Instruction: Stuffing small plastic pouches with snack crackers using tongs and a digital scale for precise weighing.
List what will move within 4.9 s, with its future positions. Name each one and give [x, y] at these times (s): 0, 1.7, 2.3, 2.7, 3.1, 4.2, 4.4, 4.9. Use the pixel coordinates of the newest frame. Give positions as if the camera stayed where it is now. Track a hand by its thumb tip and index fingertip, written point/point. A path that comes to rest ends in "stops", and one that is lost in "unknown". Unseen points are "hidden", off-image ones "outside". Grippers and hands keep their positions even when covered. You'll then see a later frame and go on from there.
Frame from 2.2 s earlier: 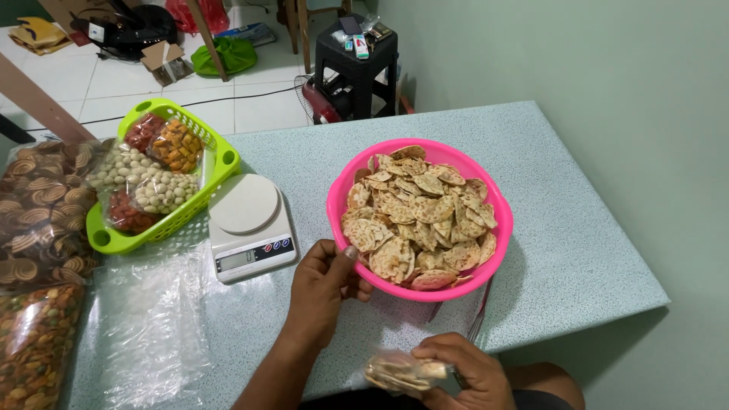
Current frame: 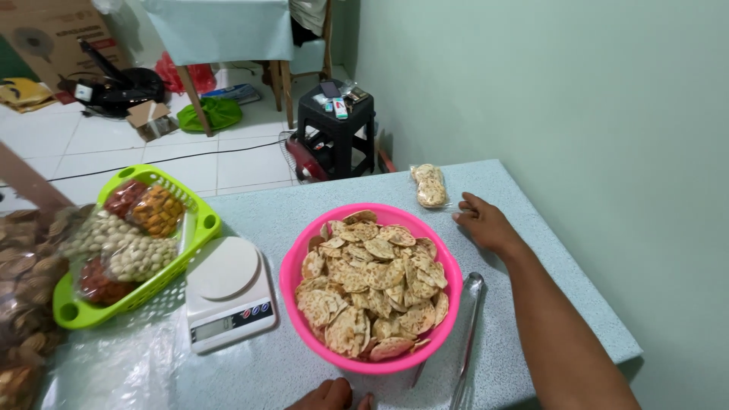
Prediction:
left hand: [373, 397]/[343, 405] outside outside/[333, 395] outside/[319, 375] outside/[332, 392] outside/[375, 397] outside/[377, 394] outside/[371, 376]
right hand: [455, 216]/[465, 193] [520, 361]/[502, 318] outside outside outside outside/[395, 382] outside/[397, 396] outside/[403, 394]

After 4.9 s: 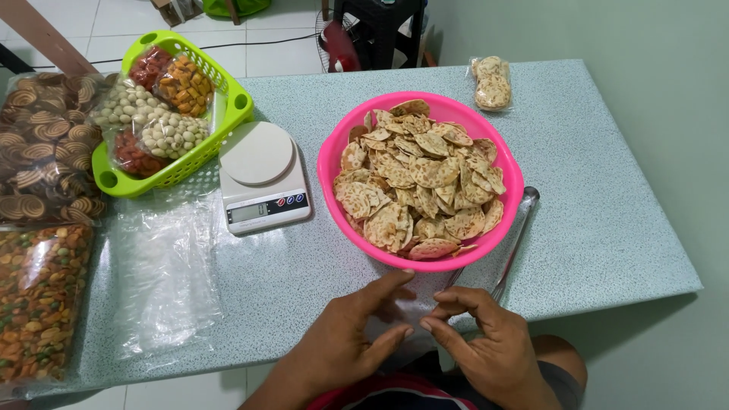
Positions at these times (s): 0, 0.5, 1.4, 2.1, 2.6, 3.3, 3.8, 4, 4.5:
small clear plastic pouch: [415, 319] [413, 330] [407, 327] [407, 297] [412, 305] [400, 328] [401, 309] [394, 311] [407, 304]
metal tongs: [516, 243] [516, 243] [516, 243] [525, 242] [515, 250] [665, 217] [680, 201] [681, 193] [568, 245]
left hand: [408, 334]/[412, 273] [392, 321]/[409, 312] [386, 335]/[397, 325] [377, 301]/[386, 294] [387, 307]/[400, 299] [378, 328]/[385, 318] [378, 304]/[388, 296] [369, 299]/[379, 290] [384, 295]/[393, 286]
right hand: [428, 328]/[440, 295] [427, 332]/[438, 303] [417, 335]/[423, 330] [479, 254]/[496, 224] [483, 252]/[489, 239] [630, 249]/[630, 216] [543, 229]/[616, 169] [550, 216]/[631, 160] [489, 229]/[550, 203]

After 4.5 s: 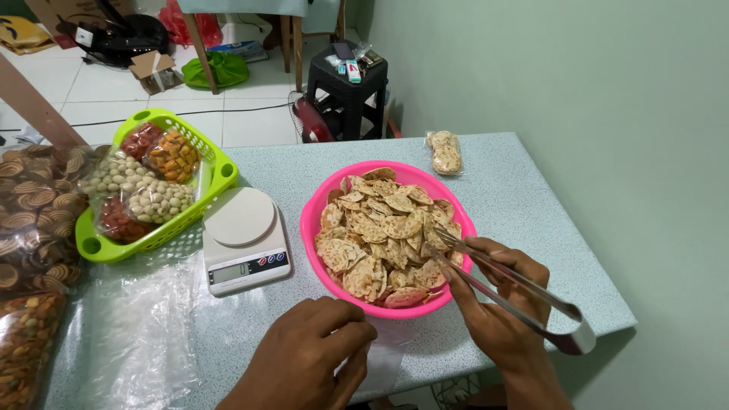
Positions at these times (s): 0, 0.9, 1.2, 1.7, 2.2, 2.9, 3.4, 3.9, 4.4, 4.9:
small clear plastic pouch: [385, 353] [390, 348] [388, 349] [389, 352] [390, 340] [384, 342] [375, 326] [383, 339] [390, 341] [402, 335]
metal tongs: [510, 290] [512, 304] [552, 312] [576, 290] [576, 295] [544, 335] [542, 254] [525, 238] [564, 217] [563, 219]
left hand: [365, 346]/[372, 336] [367, 348]/[374, 339] [365, 346]/[372, 337] [365, 348]/[372, 341] [370, 344]/[373, 340] [376, 341]/[377, 333] [368, 336]/[375, 321] [369, 355]/[381, 343] [373, 348]/[387, 323] [385, 342]/[390, 323]
right hand: [451, 280]/[496, 256] [446, 294]/[498, 273] [478, 297]/[532, 281] [508, 284]/[557, 263] [545, 291]/[602, 278] [483, 352]/[530, 310] [471, 259]/[521, 225] [491, 254]/[502, 222] [529, 232]/[543, 202] [526, 248]/[537, 202]

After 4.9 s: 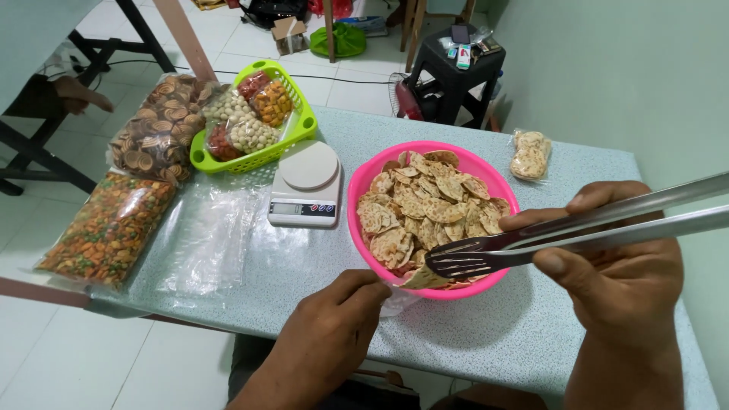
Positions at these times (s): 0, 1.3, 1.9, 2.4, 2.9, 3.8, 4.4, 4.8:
small clear plastic pouch: [396, 303] [354, 293] [349, 286] [361, 289] [356, 292] [365, 303] [374, 315] [379, 310]
metal tongs: [587, 230] [528, 207] [516, 228] [568, 238] [491, 245] [403, 293] [452, 325] [449, 325]
left hand: [379, 303]/[389, 288] [338, 296]/[335, 286] [335, 292]/[342, 284] [348, 295]/[355, 287] [346, 297]/[353, 288] [349, 298]/[357, 287] [368, 336]/[380, 330] [379, 337]/[394, 317]
right hand: [544, 256]/[576, 212] [457, 228]/[503, 184] [454, 245]/[478, 197] [506, 242]/[552, 215] [425, 286]/[429, 229] [381, 339]/[389, 320] [394, 360]/[395, 324] [395, 358]/[394, 326]

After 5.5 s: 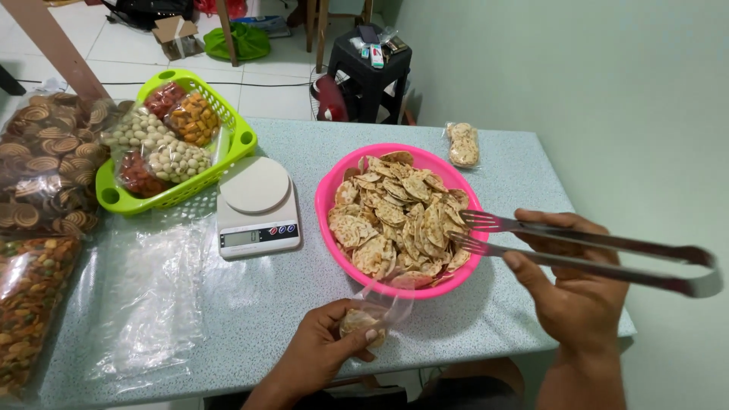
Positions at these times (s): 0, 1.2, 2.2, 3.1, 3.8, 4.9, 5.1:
small clear plastic pouch: [374, 317] [379, 320] [370, 317] [366, 316] [366, 312] [348, 296] [348, 295]
metal tongs: [587, 251] [578, 257] [538, 248] [529, 264] [524, 256] [471, 291] [474, 292]
round cracker: hidden [413, 284] [386, 287] [369, 301] [370, 299] [344, 296] [345, 295]
left hand: [378, 335]/[382, 311] [378, 337]/[384, 321] [379, 346]/[384, 317] [378, 344]/[380, 315] [370, 335]/[362, 291] [332, 289]/[339, 274] [336, 290]/[343, 281]
right hand: [509, 260]/[547, 217] [556, 287]/[575, 236] [490, 285]/[505, 239] [470, 304]/[470, 256] [464, 292]/[466, 247] [406, 312]/[409, 275] [408, 314]/[410, 275]

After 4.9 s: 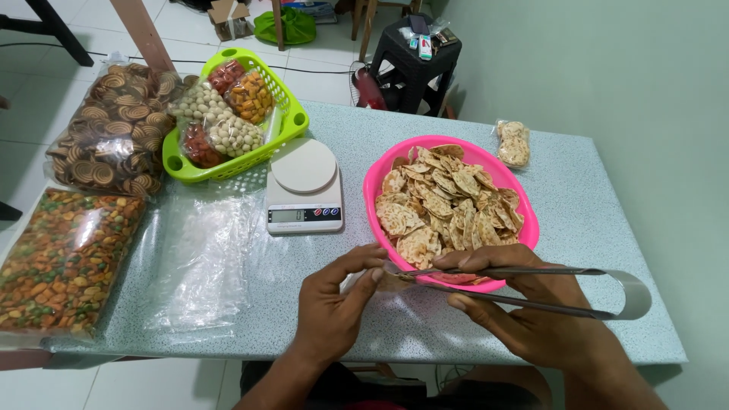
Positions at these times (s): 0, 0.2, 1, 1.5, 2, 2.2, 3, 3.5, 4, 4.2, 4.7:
small clear plastic pouch: [393, 281] [394, 280] [368, 293] [382, 296] [390, 297] [391, 298] [410, 302] [402, 288] [397, 296] [395, 290] [403, 305]
metal tongs: [530, 289] [533, 290] [526, 302] [532, 337] [463, 271] [423, 271] [483, 286] [655, 230] [608, 258] [650, 255] [594, 207]
round cracker: [394, 279] [395, 278] [380, 277] [378, 286] [391, 283] [391, 285] [407, 307] [397, 299] [392, 304] [391, 302] [395, 313]
left hand: [377, 272]/[385, 259] [383, 274]/[390, 266] [377, 346]/[355, 253] [375, 325]/[379, 260] [380, 329]/[392, 275] [382, 330]/[394, 278] [408, 348]/[418, 298] [403, 327]/[407, 300] [399, 331]/[407, 297] [399, 325]/[406, 294] [403, 332]/[413, 302]
right hand: [456, 302]/[464, 266] [458, 305]/[465, 266] [459, 307]/[468, 273] [449, 348]/[450, 299] [454, 304]/[444, 276] [432, 301]/[430, 285] [447, 307]/[444, 303] outside/[656, 190] [537, 268]/[568, 230] [582, 251]/[627, 225] [566, 202]/[577, 189]

